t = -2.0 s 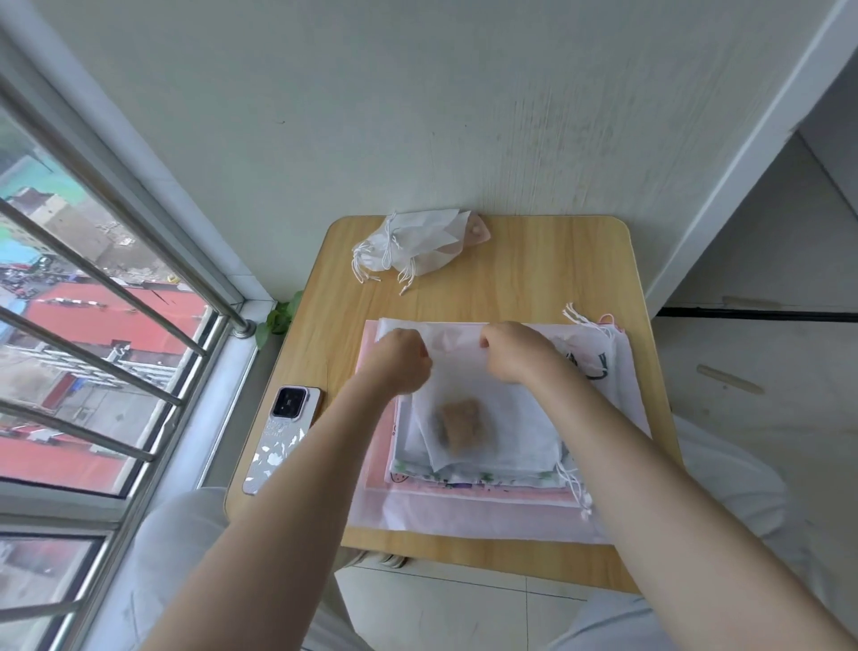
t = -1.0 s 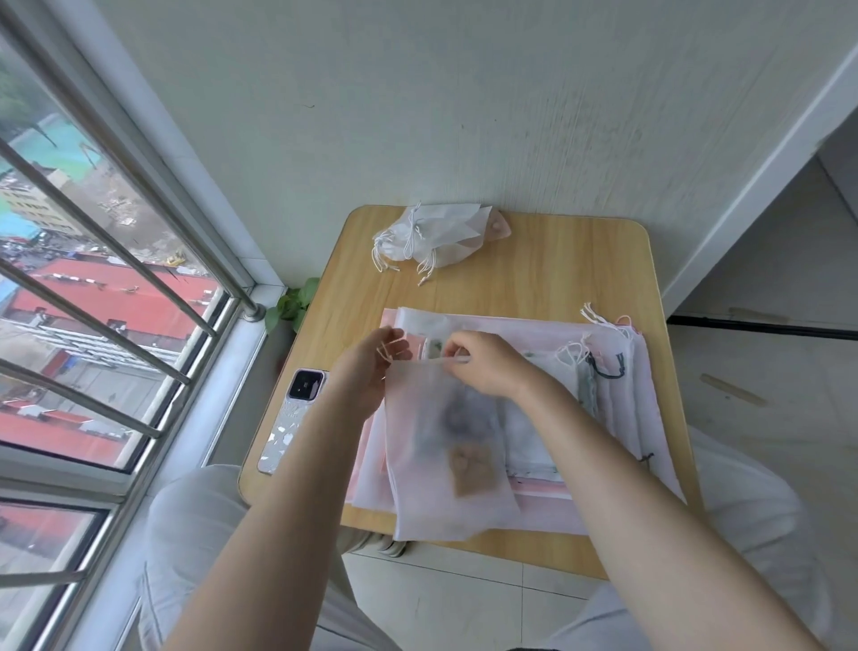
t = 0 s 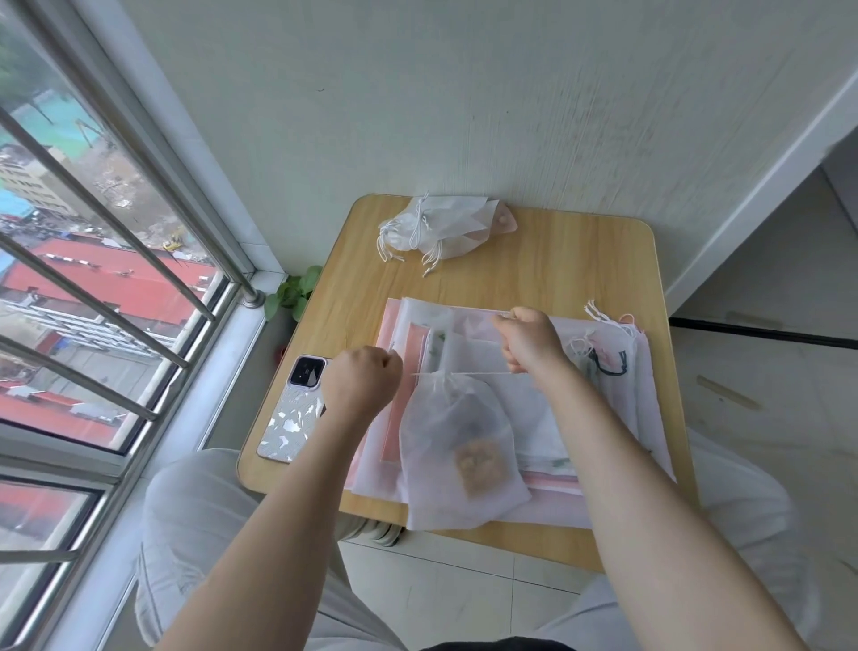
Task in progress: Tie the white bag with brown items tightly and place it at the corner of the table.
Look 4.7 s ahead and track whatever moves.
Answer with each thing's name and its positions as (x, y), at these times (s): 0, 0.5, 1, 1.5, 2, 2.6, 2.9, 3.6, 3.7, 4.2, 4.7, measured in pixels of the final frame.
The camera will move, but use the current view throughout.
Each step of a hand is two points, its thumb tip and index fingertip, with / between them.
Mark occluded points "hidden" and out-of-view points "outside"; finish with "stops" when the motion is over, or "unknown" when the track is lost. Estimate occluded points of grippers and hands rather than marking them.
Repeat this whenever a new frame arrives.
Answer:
left hand: (380, 354)/(370, 381) (397, 325)/(391, 325) (439, 357)/(406, 371) (449, 337)/(454, 347) (471, 343)/(474, 370) (446, 358)/(448, 347) (441, 355)/(444, 346) (438, 346)/(437, 354) (438, 347)/(437, 359) (409, 369)/(411, 379) (449, 349)/(438, 370)
right hand: (495, 319)/(519, 324) (465, 328)/(458, 322) (444, 359)/(483, 359) (467, 334)/(466, 352) (459, 305)/(459, 338) (439, 368)/(452, 378) (454, 354)/(444, 360) (472, 333)/(483, 345) (486, 310)/(498, 327) (468, 333)/(475, 336) (461, 343)/(458, 348)

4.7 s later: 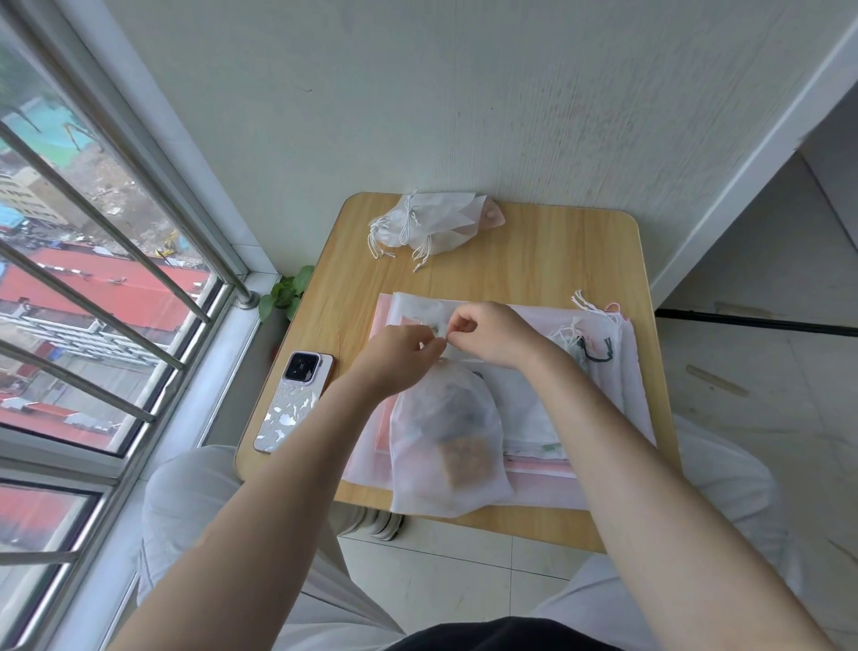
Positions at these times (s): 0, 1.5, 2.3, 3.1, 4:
left hand: (439, 339)/(429, 360) (444, 331)/(447, 343) (436, 332)/(449, 354) (441, 344)/(436, 340) (450, 352)/(441, 352)
right hand: (451, 334)/(448, 338) (450, 376)/(461, 368) (452, 325)/(437, 313) (441, 352)/(450, 337) (451, 347)/(445, 342)

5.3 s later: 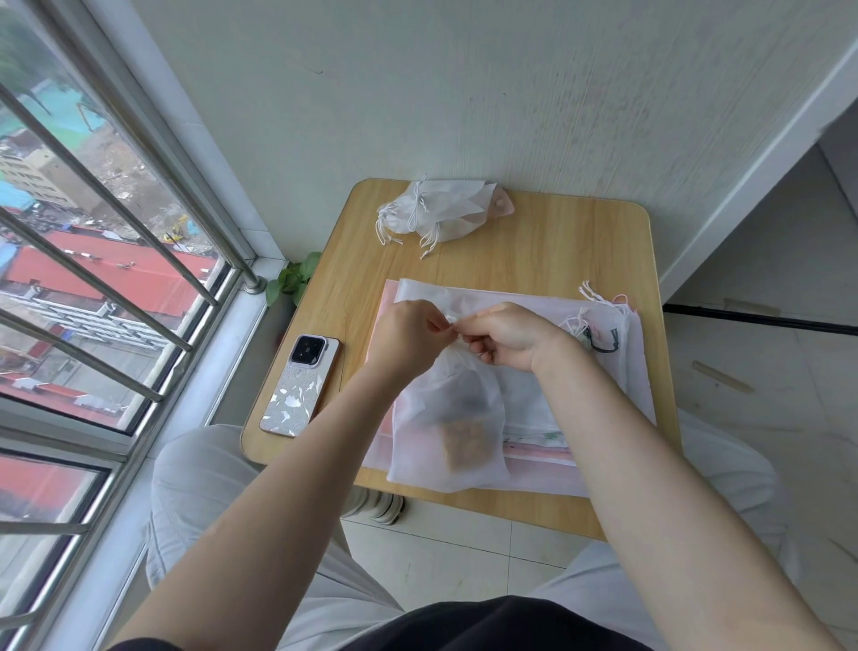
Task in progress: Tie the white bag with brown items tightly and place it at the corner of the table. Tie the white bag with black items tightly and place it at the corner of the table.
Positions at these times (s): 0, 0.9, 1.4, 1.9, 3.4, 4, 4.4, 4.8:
white drawstring bag with brown item: (450, 419) (453, 398) (457, 312) (446, 194) (451, 204) stops
white drawstring bag with black cable: (511, 388) (511, 388) (511, 388) (511, 388) (443, 418) (438, 417) (440, 422) (446, 430)
left hand: (453, 326)/(443, 329) (435, 314)/(420, 323) (440, 253)/(422, 264) (428, 225)/(428, 239) (413, 316)/(416, 345) (364, 322)/(367, 329) (361, 327)/(361, 336) (351, 311)/(366, 322)
right hand: (453, 333)/(456, 334) (476, 310)/(479, 315) (483, 297)/(487, 293) (478, 191)/(471, 177) (442, 345)/(436, 344) (461, 329)/(482, 351) (512, 304)/(508, 308) (509, 321)/(515, 322)

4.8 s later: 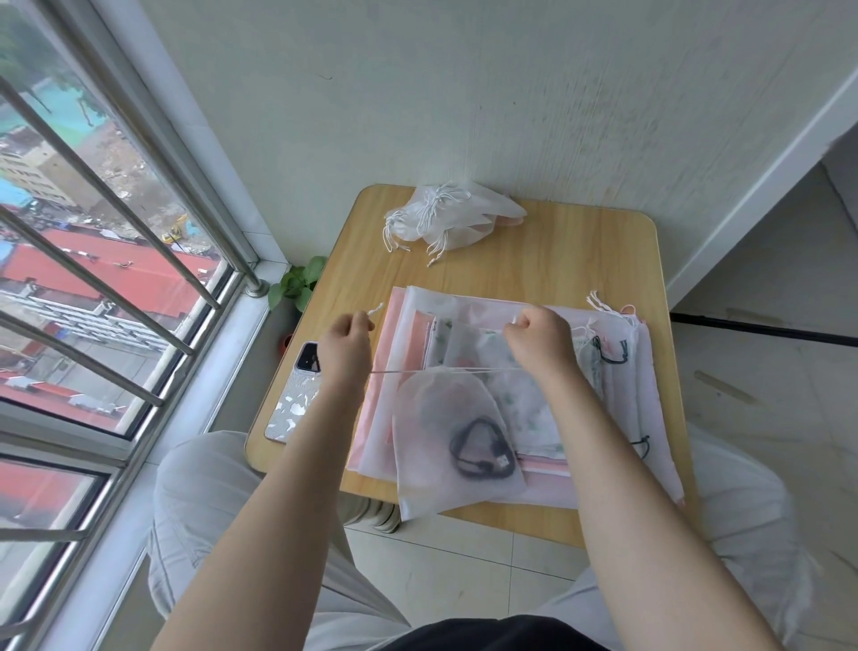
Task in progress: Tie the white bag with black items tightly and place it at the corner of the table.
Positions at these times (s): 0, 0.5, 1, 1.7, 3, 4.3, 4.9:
white drawstring bag with black cable: (453, 440) (454, 439) (466, 416) (469, 420) (464, 433) stops
left hand: (358, 319)/(374, 331) (407, 354)/(391, 379) (423, 313)/(404, 340) (446, 351)/(434, 358) (484, 344)/(484, 362) (446, 345)/(451, 334) (462, 341)/(462, 339)
right hand: (518, 331)/(524, 333) (467, 357)/(501, 360) (477, 318)/(494, 329) (492, 335)/(513, 364) (464, 307)/(456, 314) (459, 344)/(460, 330) (464, 349)/(472, 331)

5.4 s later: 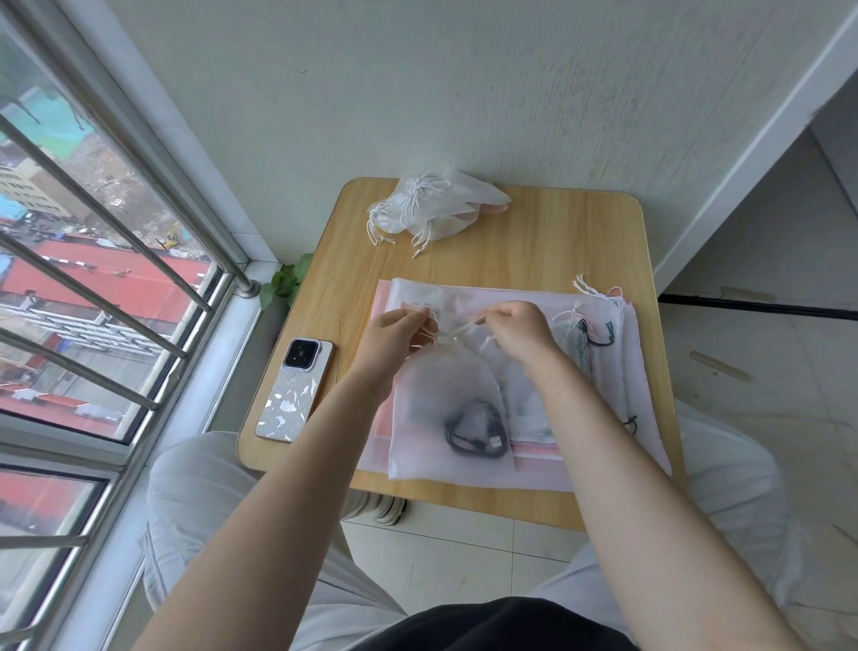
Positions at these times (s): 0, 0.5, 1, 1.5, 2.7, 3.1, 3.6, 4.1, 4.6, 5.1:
white drawstring bag with black cable: (449, 413) (450, 416) (453, 416) (456, 421) (455, 428) (460, 427) (460, 425) (458, 429) (460, 433) (453, 426)
left hand: (425, 312)/(436, 329) (414, 336)/(399, 344) (387, 327)/(388, 336) (422, 333)/(413, 352) (446, 337)/(455, 351) (440, 337)/(442, 355) (442, 340)/(444, 346) (449, 337)/(439, 331) (449, 356)/(440, 346) (440, 351)/(449, 345)
right hand: (490, 320)/(475, 328) (490, 307)/(483, 307) (451, 344)/(452, 342) (449, 350)/(454, 347) (454, 286)/(463, 255) (446, 345)/(446, 337) (453, 349)/(463, 339) (454, 353)/(463, 345) (447, 349)/(450, 341) (466, 338)/(460, 348)

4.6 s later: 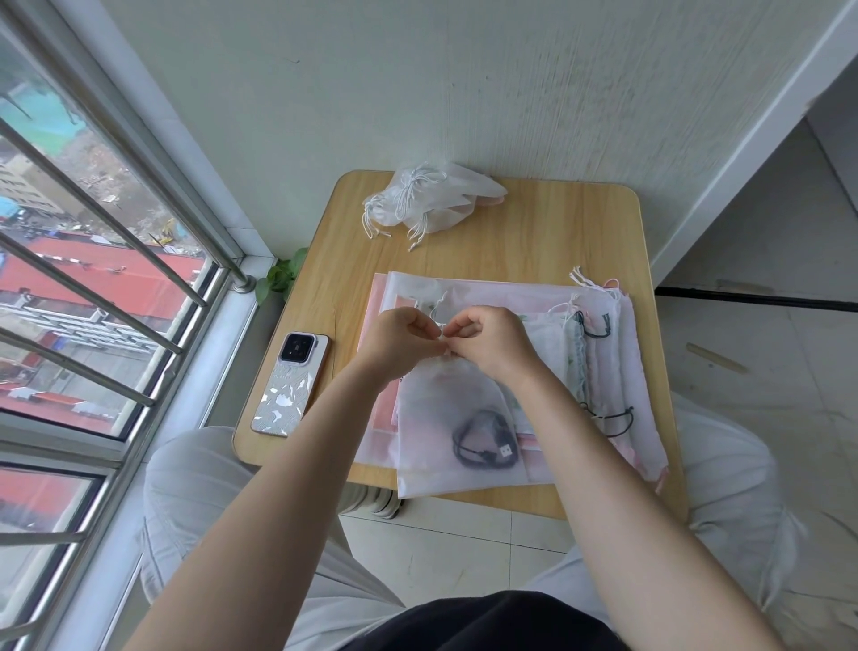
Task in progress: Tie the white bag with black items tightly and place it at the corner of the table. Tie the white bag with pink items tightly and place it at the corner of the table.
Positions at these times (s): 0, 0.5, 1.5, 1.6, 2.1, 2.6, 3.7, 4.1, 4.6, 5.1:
white drawstring bag with black cable: (457, 425) (450, 419) (448, 421) (449, 421) (447, 417) (459, 375) (459, 202) stops
white drawstring bag with pink items: (512, 391) (512, 391) (512, 391) (512, 391) (512, 391) (512, 391) (501, 353) (445, 395) (425, 415) (421, 407)
left hand: (445, 349)/(436, 338) (437, 343)/(445, 337) (452, 336)/(445, 337) (449, 333)/(446, 336) (406, 346)/(415, 348) (450, 299)/(434, 299) (448, 309)/(442, 312) (445, 337)/(430, 326) (424, 315)/(424, 331) (362, 302)/(372, 303)
right hand: (444, 341)/(446, 334) (462, 331)/(456, 341) (459, 343)/(453, 345) (457, 340)/(456, 340) (473, 331)/(482, 335) (468, 346)/(478, 340) (514, 317)/(503, 312) (451, 319)/(444, 321) (441, 336)/(439, 337) (458, 312)/(492, 332)

